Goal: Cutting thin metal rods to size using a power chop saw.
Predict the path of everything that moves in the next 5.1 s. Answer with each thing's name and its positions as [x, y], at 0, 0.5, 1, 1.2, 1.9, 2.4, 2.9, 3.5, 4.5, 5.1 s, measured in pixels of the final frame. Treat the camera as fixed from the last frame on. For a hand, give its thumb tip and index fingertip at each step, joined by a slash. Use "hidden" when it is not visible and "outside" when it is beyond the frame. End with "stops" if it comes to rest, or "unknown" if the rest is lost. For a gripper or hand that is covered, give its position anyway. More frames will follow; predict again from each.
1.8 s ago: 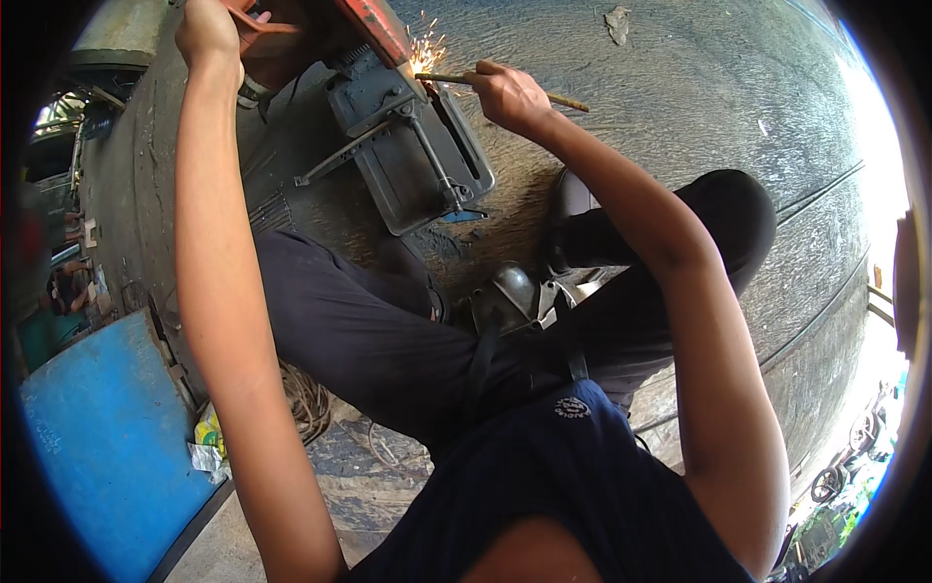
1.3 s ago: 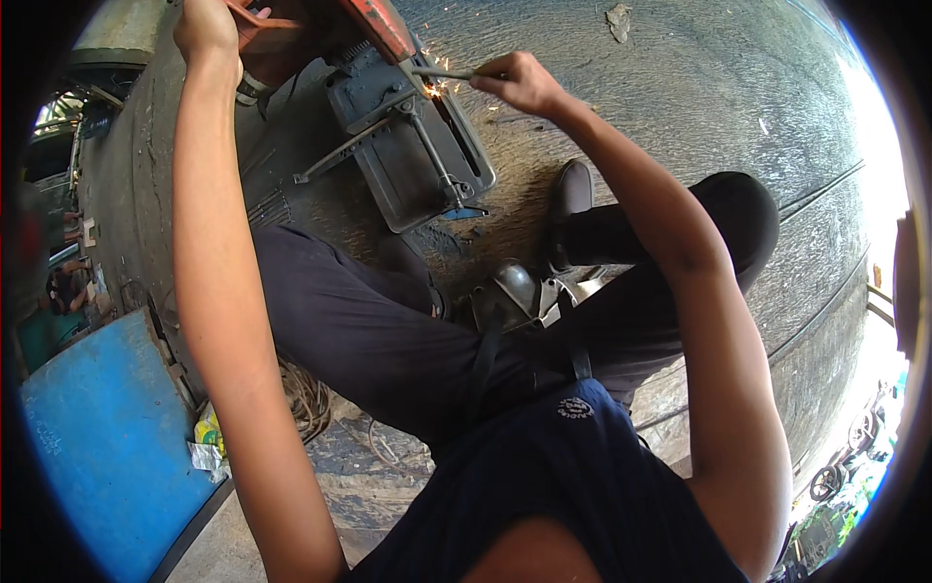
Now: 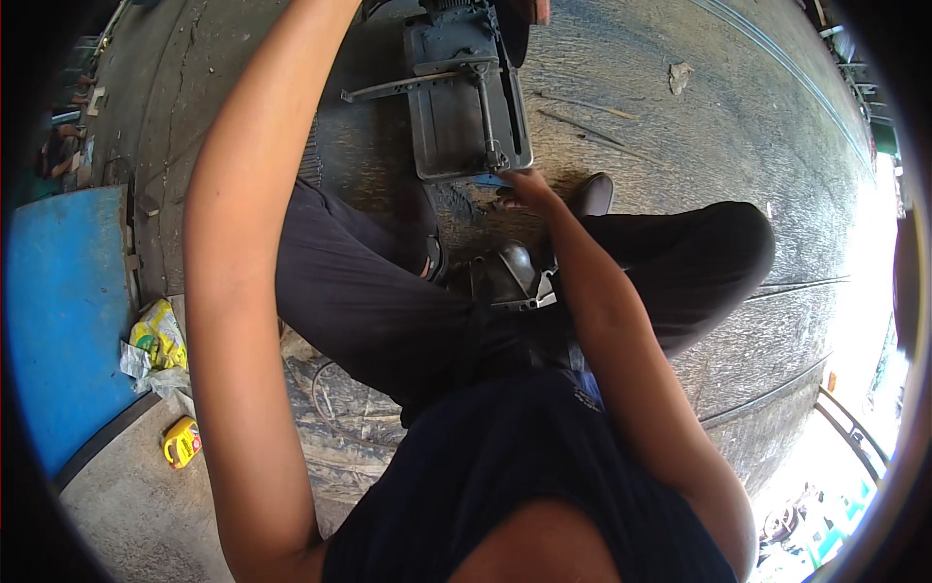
red chop saw head with handle: [513, 12] [514, 19] outside outside outside outside outside outside outside outside
grey thin metal rod: [453, 61] [453, 61] [453, 61] [453, 61] [453, 61] [443, 72] [382, 63] [393, 86] outside [637, 76]
left hand: outside outside [341, 66]/[326, 33] [304, 116]/[287, 97] [255, 120]/[237, 107] [250, 114]/[235, 105] [245, 110]/[220, 103] [258, 101]/[231, 93] outside outside
right hand: [499, 173]/[503, 179] [464, 207]/[465, 214] [540, 181]/[527, 181] [538, 175]/[524, 174] [384, 120]/[386, 120] [389, 86]/[388, 84] [362, 67]/[358, 54] [387, 84]/[392, 67] outside [650, 82]/[631, 68]

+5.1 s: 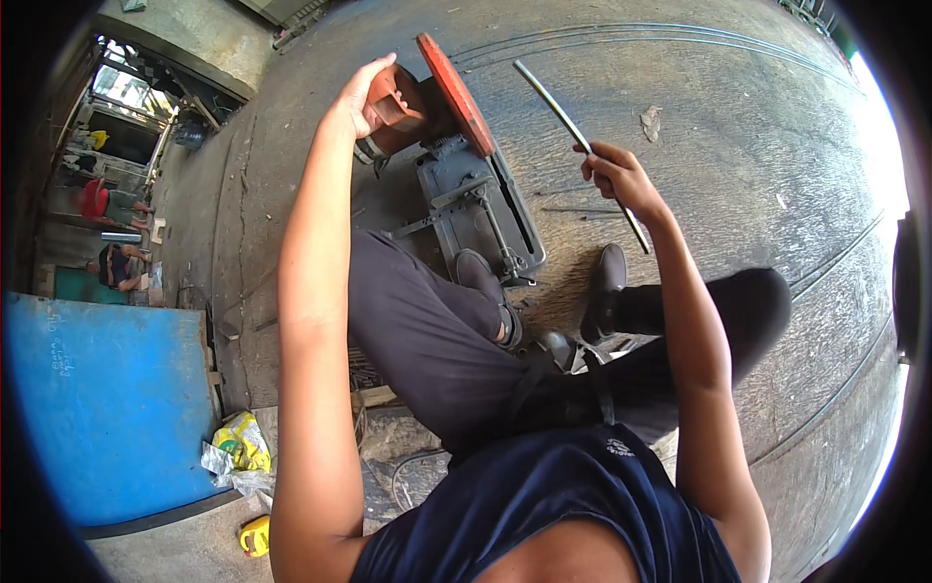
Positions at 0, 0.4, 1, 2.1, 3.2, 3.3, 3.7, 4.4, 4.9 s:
red chop saw head with handle: [415, 105] [416, 109] [433, 122] [432, 123] [429, 122] [429, 123] [431, 127] stops
grey thin metal rod: [588, 152] [579, 215] [562, 226] stops
left hand: [396, 58]/[396, 76] [383, 61]/[391, 72] [372, 67]/[393, 78] [374, 66]/[396, 80] stops
right hand: [589, 155]/[574, 150] [573, 207]/[566, 223] [554, 222]/[555, 239] [554, 224]/[556, 224] [559, 223]/[564, 232] [557, 226]/[561, 227] [552, 228]/[554, 224] [558, 223]/[561, 239] [553, 226]/[559, 232]

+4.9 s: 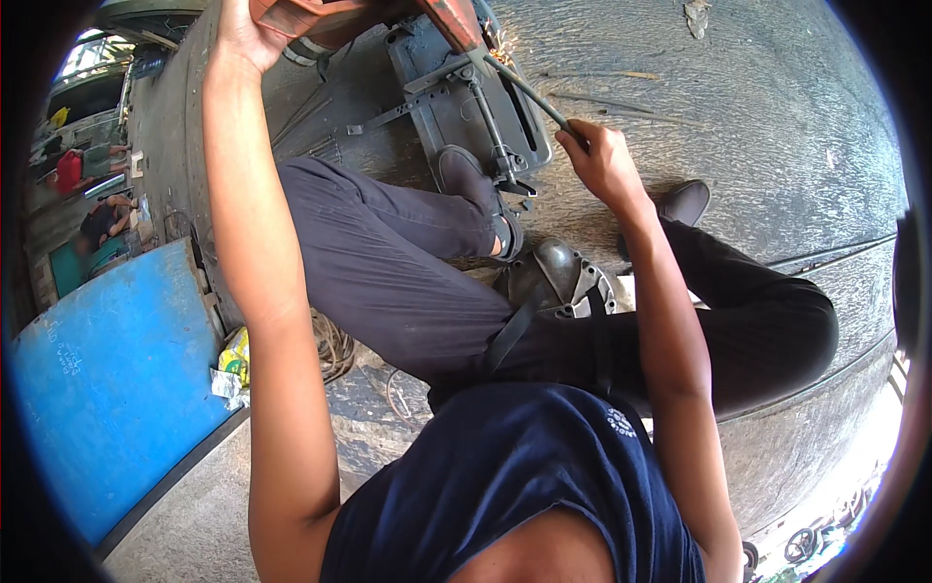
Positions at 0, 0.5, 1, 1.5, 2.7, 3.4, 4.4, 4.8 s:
right hand: [564, 132]/[572, 139] [563, 131]/[569, 151] [562, 130]/[569, 141] [558, 133]/[565, 140] [556, 131]/[564, 146] [563, 128]/[563, 146] [563, 138]/[560, 143] [558, 134]/[557, 121]

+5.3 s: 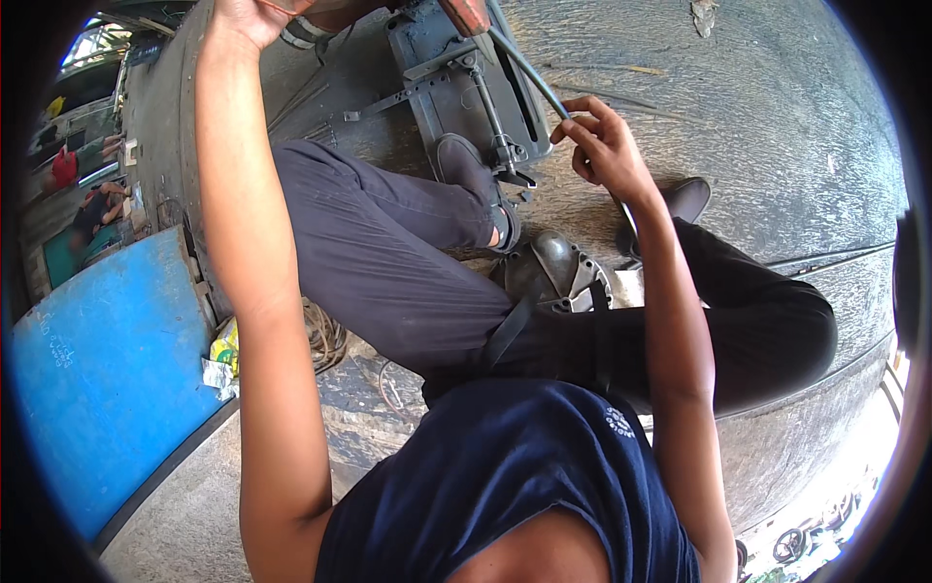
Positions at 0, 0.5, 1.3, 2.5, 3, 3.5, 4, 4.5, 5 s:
red chop saw head with handle: [360, 9] [360, 7] [354, 9] [356, 12] [353, 13] [363, 3] outside outside outside
grey thin metal rod: [575, 130] [579, 130] [590, 125] [582, 128] [591, 115] [587, 23] [586, 31] [698, 56] [669, 93]
right hand: [565, 121]/[559, 111] [575, 124]/[560, 120] [581, 121]/[572, 119] [580, 126]/[567, 130] [593, 108]/[578, 113] [586, 23]/[611, 32] [590, 33]/[612, 38] [701, 46]/[692, 32] [662, 96]/[667, 99]

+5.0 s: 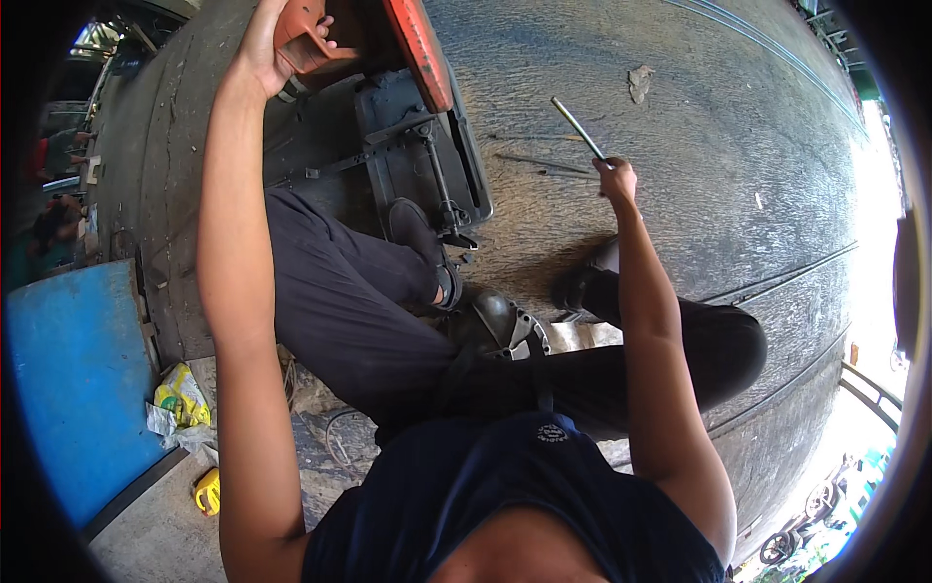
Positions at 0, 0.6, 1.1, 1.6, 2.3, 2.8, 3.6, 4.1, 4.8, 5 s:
red chop saw head with handle: [364, 41] [365, 35] [363, 47] [356, 60] [355, 62] [355, 65] stops
grey thin metal rod: [601, 157] [548, 157] [528, 190] [508, 196] [521, 187] stops
right hand: [595, 161]/[600, 163] [542, 152]/[543, 142] [520, 186]/[518, 195] [501, 188]/[501, 191] [509, 182]/[510, 176] [508, 183]/[512, 174] [510, 182]/[513, 180] [511, 181]/[515, 170] stops

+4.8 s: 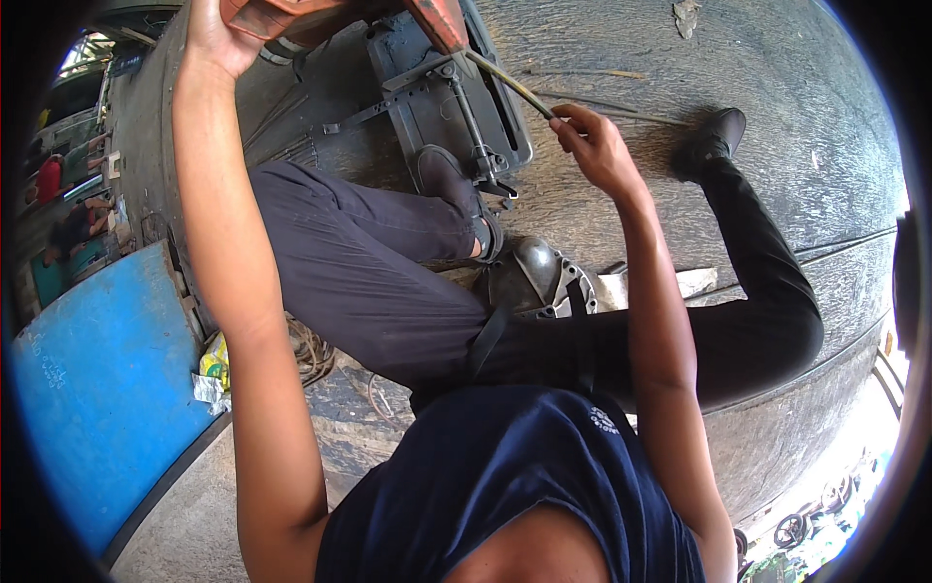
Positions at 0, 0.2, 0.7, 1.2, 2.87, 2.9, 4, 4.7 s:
right hand: [550, 124]/[552, 117] [549, 123]/[551, 112] [554, 119]/[552, 121] [548, 126]/[541, 134] [541, 121]/[537, 102] [538, 123]/[535, 101] [542, 117]/[541, 96] [541, 122]/[532, 109]

